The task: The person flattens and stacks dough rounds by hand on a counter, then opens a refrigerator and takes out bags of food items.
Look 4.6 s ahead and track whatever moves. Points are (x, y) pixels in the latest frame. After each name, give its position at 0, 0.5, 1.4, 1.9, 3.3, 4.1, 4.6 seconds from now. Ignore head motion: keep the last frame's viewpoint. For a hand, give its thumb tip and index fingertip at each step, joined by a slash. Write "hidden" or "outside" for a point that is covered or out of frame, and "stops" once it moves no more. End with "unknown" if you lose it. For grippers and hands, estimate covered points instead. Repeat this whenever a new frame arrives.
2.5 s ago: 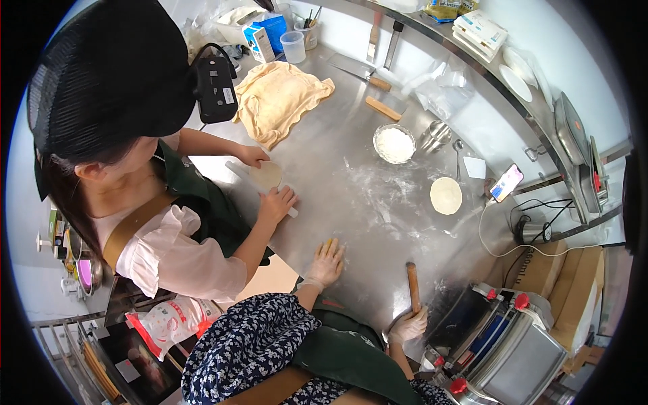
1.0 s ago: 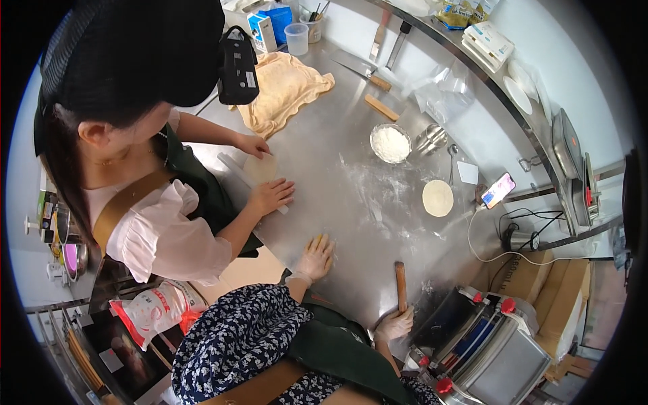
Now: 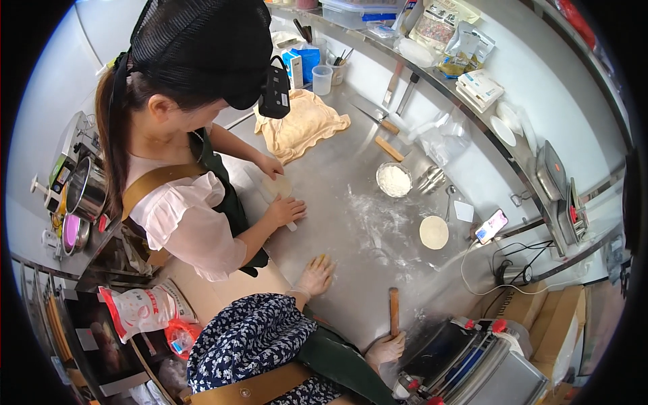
wooden rolling pin: (395, 320) (395, 320) (360, 292) (364, 292) (365, 311) (377, 316) (378, 315)
left hand: (330, 278)/(334, 263) (330, 278)/(334, 263) (329, 278)/(333, 263) (332, 279)/(335, 264) (337, 265)/(342, 250) (332, 276)/(337, 265) (333, 275)/(337, 262)
right hand: (392, 337)/(406, 334) (392, 338)/(406, 333) (361, 312)/(369, 296) (363, 314)/(373, 297) (358, 323)/(358, 324) (374, 329)/(366, 332) (374, 328)/(366, 331)

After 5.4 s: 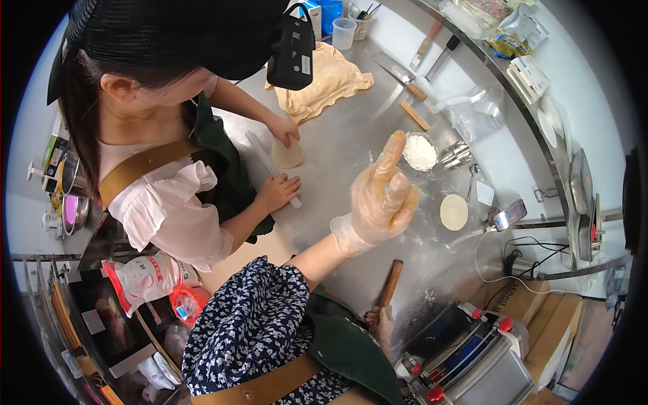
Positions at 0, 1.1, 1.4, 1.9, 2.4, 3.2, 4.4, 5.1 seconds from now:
left hand: (403, 184)/(399, 164) (348, 255)/(355, 241) stops

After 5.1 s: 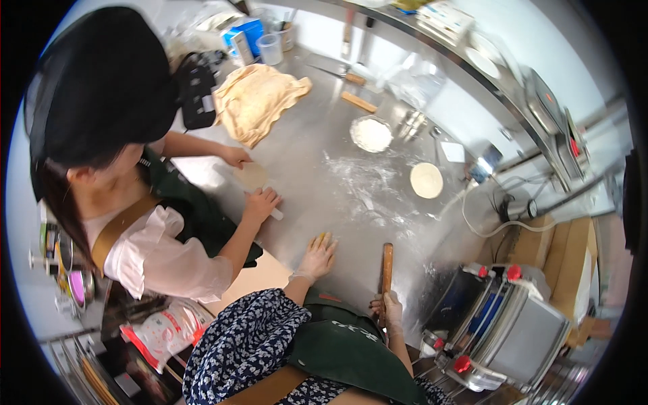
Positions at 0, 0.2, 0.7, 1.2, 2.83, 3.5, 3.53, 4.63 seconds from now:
left hand: (334, 258)/(337, 242) (331, 255)/(333, 239) (328, 254)/(331, 238) (326, 256)/(329, 240) (325, 256)/(328, 242) (327, 254)/(331, 238) (330, 252)/(333, 236) (321, 259)/(316, 243)
right hand: (386, 293)/(377, 297) (384, 293)/(375, 297) (378, 290)/(371, 295) (381, 291)/(373, 296) (376, 290)/(390, 274) (379, 282)/(388, 272) (379, 282)/(389, 271) (380, 290)/(390, 273)

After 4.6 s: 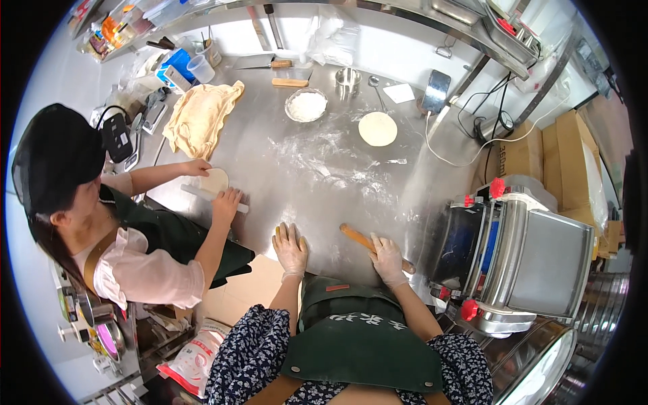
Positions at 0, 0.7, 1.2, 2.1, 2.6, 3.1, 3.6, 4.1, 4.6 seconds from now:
right hand: (371, 255)/(374, 235) (377, 255)/(381, 238) (384, 240)/(400, 218) (373, 253)/(375, 234) (375, 251)/(379, 235) (371, 251)/(375, 235) stops

